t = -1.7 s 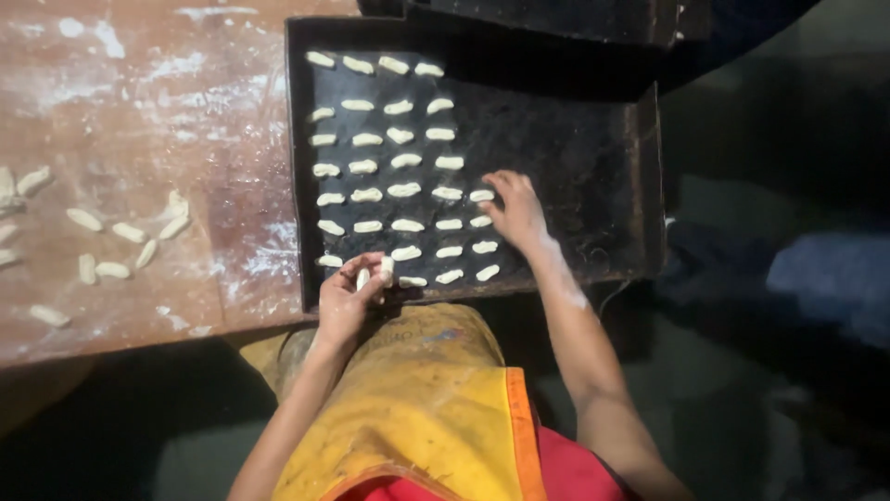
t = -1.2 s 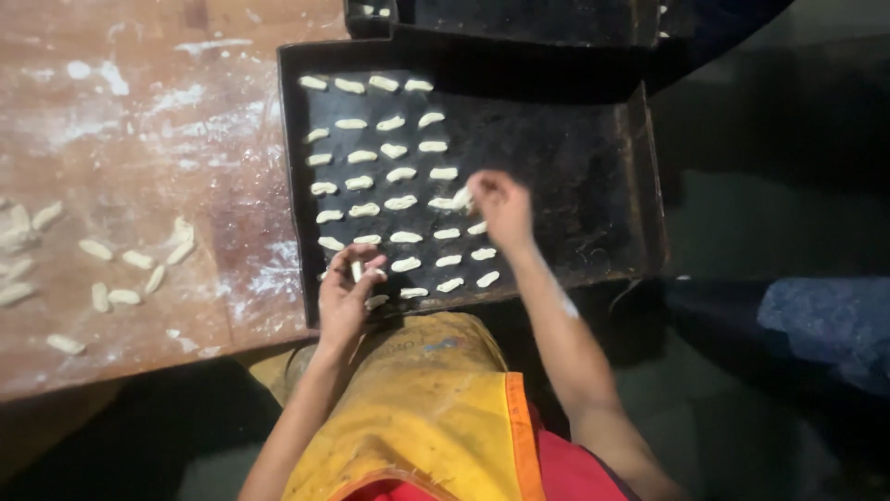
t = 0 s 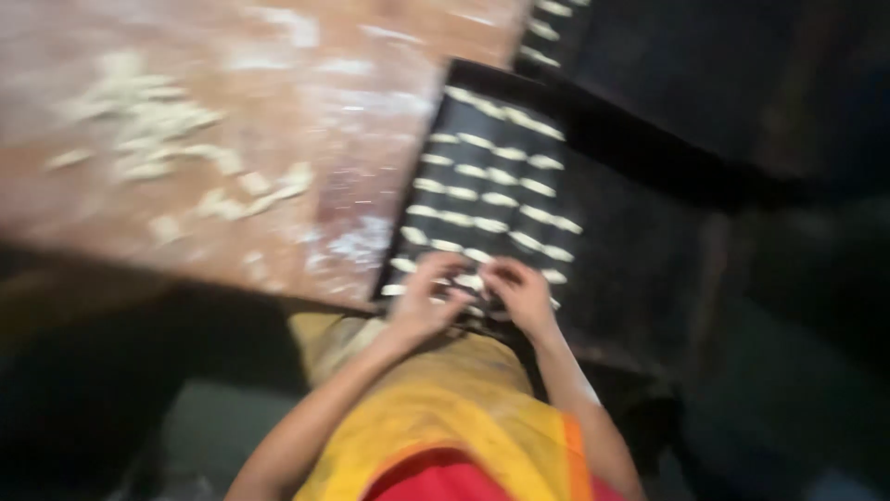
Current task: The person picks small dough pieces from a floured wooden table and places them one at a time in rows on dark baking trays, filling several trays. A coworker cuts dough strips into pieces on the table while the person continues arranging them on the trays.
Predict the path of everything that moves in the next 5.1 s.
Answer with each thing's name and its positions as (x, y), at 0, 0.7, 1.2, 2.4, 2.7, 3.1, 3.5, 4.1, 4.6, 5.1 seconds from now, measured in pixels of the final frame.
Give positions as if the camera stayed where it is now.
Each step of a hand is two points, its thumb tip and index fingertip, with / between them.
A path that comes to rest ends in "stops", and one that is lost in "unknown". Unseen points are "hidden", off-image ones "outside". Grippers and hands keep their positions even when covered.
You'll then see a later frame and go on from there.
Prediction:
small dough piece: (470, 283) (589, 201) stops
small dough piece: hidden hidden hidden hidden (407, 222) (488, 238) (586, 181) (596, 177) (601, 167) (601, 167)
small dough piece: hidden hidden hidden hidden hidden (473, 241) (441, 241) (390, 251) (457, 259) (592, 152)
small dough piece: hidden hidden hidden hidden hidden (454, 245) (422, 247) (381, 260) (386, 268) (392, 277)
left hand: (469, 290)/(466, 263) (353, 280)/(346, 268) (281, 198)/(254, 162) (321, 181)/(304, 176) (409, 228)/(410, 205) (471, 251)/(473, 231) (442, 248)/(438, 232) (396, 262)/(387, 243) (457, 267)/(455, 233) (397, 277)/(398, 249)
right hand: (494, 274)/(492, 265) (590, 205)/(590, 194) (584, 236)/(603, 214) (509, 267)/(515, 253) (479, 256)/(478, 244) (499, 237)/(495, 233) (602, 183)/(602, 177) (602, 184)/(606, 171) (469, 258)/(465, 242) (604, 156)/(604, 156)

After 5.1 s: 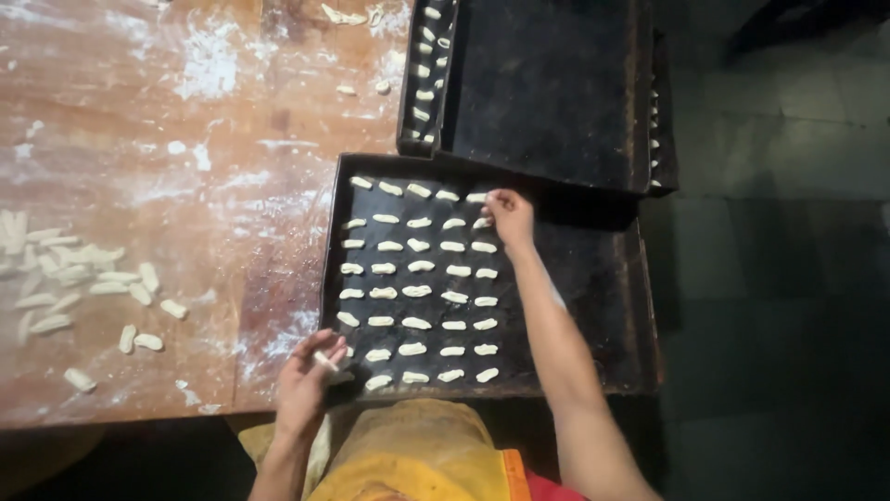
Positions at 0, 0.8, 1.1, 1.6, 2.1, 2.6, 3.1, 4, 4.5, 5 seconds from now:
small dough piece: (477, 198) (481, 174) stops
small dough piece: (327, 362) (311, 356) (404, 337) (535, 351) (541, 351) hidden hidden hidden (520, 342) (520, 342)
handful of dough pieces: (53, 264) (53, 264) (53, 264) (53, 264) (53, 264) (53, 264) (72, 293) (169, 296) (199, 271) (361, 265)
left hand: (332, 360)/(327, 333) (304, 361)/(294, 353) (394, 339)/(386, 329) (329, 364)/(325, 354) (269, 411)/(263, 405) (138, 355)/(121, 349) (115, 242)/(51, 229) (207, 290)/(199, 268) (243, 265)/(261, 255) (377, 273)/(377, 255)
right hand: (488, 198)/(488, 198) (474, 212)/(474, 191) (406, 348)/(401, 326) (538, 353)/(535, 339) (541, 349)/(534, 335) (382, 338)/(383, 320) (145, 287)/(144, 251) (256, 276)/(258, 277) (284, 245)/(267, 245) (385, 272)/(382, 262)

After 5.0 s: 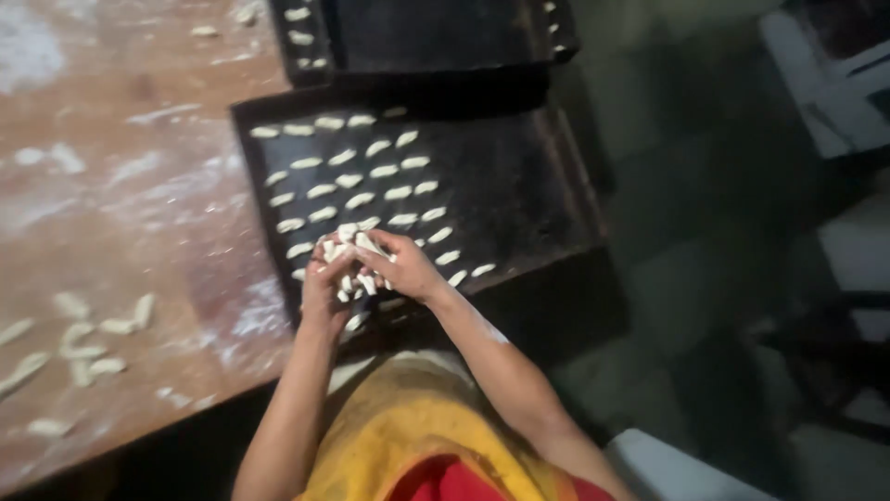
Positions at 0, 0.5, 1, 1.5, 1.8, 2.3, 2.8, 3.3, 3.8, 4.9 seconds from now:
handful of dough pieces: (353, 256) (483, 190) (502, 247) (515, 256) (514, 255) (466, 285) (476, 296) (444, 272) hidden (465, 272)
small dough piece: hidden hidden hidden hidden hidden hidden hidden (453, 266) (476, 247) (477, 230)
small clump of dough pieces: hidden (517, 181) (536, 195) (536, 195) (536, 195) (536, 195) (521, 216) (554, 218) stops
left hand: (356, 254)/(349, 235) (490, 193)/(483, 184) (502, 262)/(493, 245) (498, 263)/(502, 261) (494, 267)/(500, 256) (466, 273)/(453, 263) (478, 281)/(467, 272) (444, 269)/(429, 260) (468, 261)/(464, 255) (466, 272)/(451, 260)
right hand: (365, 251)/(356, 241) (544, 225)/(540, 223) (559, 242)/(560, 230) (528, 258)/(520, 244) (525, 254)/(521, 242) (530, 220)/(529, 205) (513, 213)/(519, 200) (452, 267)/(451, 257) (484, 233)/(475, 230) (495, 212)/(489, 197)

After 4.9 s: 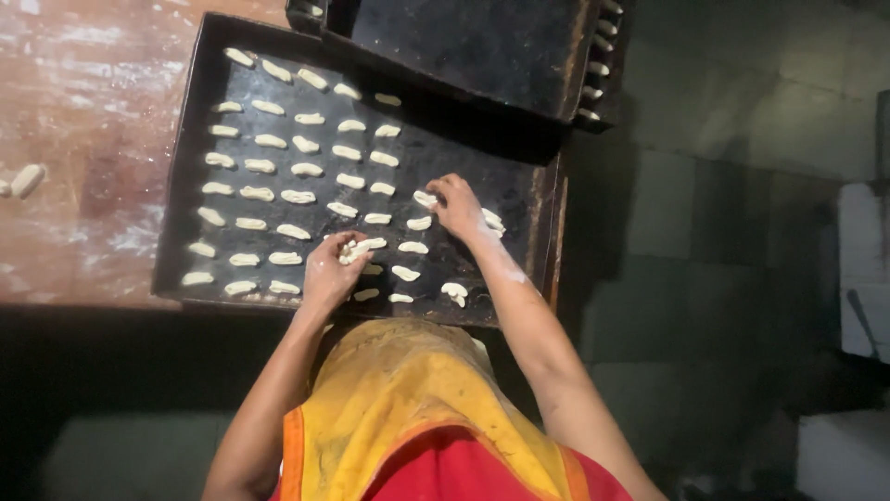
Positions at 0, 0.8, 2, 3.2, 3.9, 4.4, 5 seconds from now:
handful of dough pieces: (357, 250) (387, 242) (362, 255) (324, 281) (332, 272) (309, 266) (413, 247)
small dough piece: hidden (404, 226) (420, 161) stops
small dough piece: hidden hidden hidden (394, 115) (417, 123) stops
small dough piece: hidden hidden hidden hidden (424, 126) (419, 98) (419, 98)
left hand: (371, 254)/(361, 236) (381, 248)/(392, 209) (362, 244)/(370, 218) (316, 254)/(318, 230) (315, 258)/(324, 237) (275, 250)/(293, 235) (397, 237)/(402, 221)
right hand: (430, 205)/(429, 188) (406, 234)/(401, 218) (419, 174)/(421, 148) (398, 147)/(397, 118) (428, 134)/(432, 122) (433, 149)/(436, 135) (460, 270)/(462, 255)

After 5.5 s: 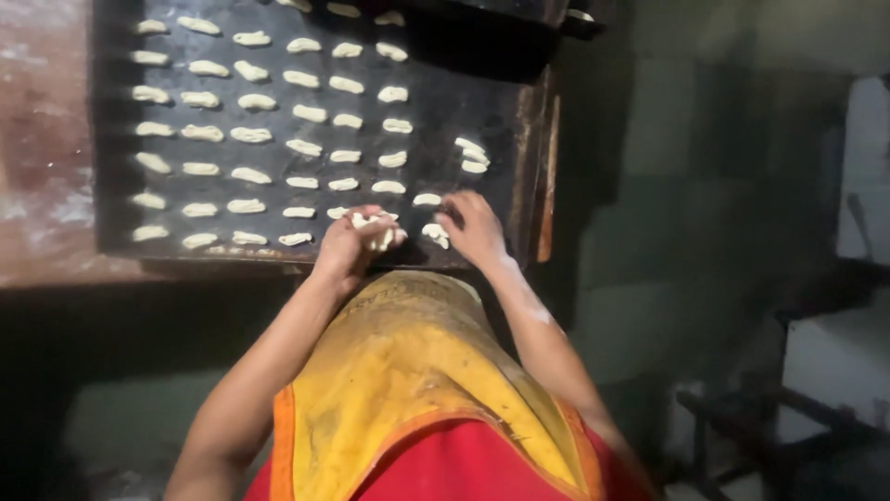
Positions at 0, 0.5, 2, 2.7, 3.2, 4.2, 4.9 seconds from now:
handful of dough pieces: (375, 230) (382, 221) (415, 235) (426, 172) (452, 158) (412, 99) (313, 174)
small dough piece: (437, 234) (424, 239) hidden (397, 262) stops
small clump of dough pieces: (473, 154) (473, 154) (473, 154) (453, 155) (466, 150) hidden hidden
small dough piece: hidden hidden hidden hidden hidden (470, 162) (414, 77)
left hand: (380, 220)/(378, 208) (389, 235)/(388, 210) (422, 252)/(423, 227) (430, 170)/(430, 165) (460, 164)/(452, 142) (420, 117)/(419, 97) (292, 163)/(311, 134)
right hand: (437, 221)/(442, 203) (436, 242)/(430, 231) (437, 182)/(436, 160) (453, 158)/(461, 144) (474, 158)/(474, 153) (448, 174)/(452, 157) (409, 95)/(412, 60)

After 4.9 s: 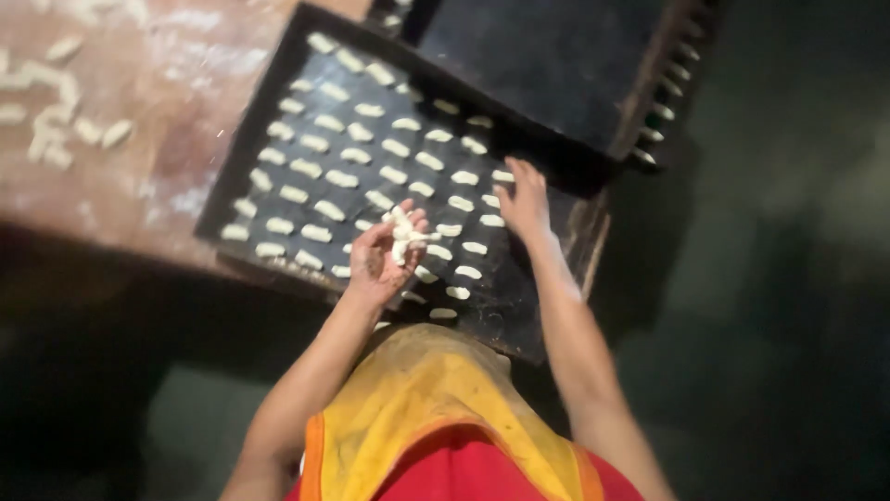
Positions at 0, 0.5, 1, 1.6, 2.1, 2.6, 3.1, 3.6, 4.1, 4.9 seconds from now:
handful of dough pieces: (405, 235) (389, 284) (350, 298) (356, 343) (323, 323) (375, 314) (428, 281) (377, 309) (464, 302) (494, 282)
small dough piece: hidden hidden hidden (493, 140) (505, 148) (517, 155) (529, 162) stops
small dough piece: hidden hidden hidden hidden hidden (458, 260) (536, 220) (512, 135) (543, 143) hidden
left hand: (392, 224)/(412, 205) (402, 295)/(406, 274) (360, 303)/(360, 295) (356, 350)/(358, 331) (337, 327)/(341, 316) (389, 313)/(376, 291) (442, 283)/(437, 269) (391, 303)/(384, 291) (469, 314)/(458, 283) (498, 287)/(500, 277)

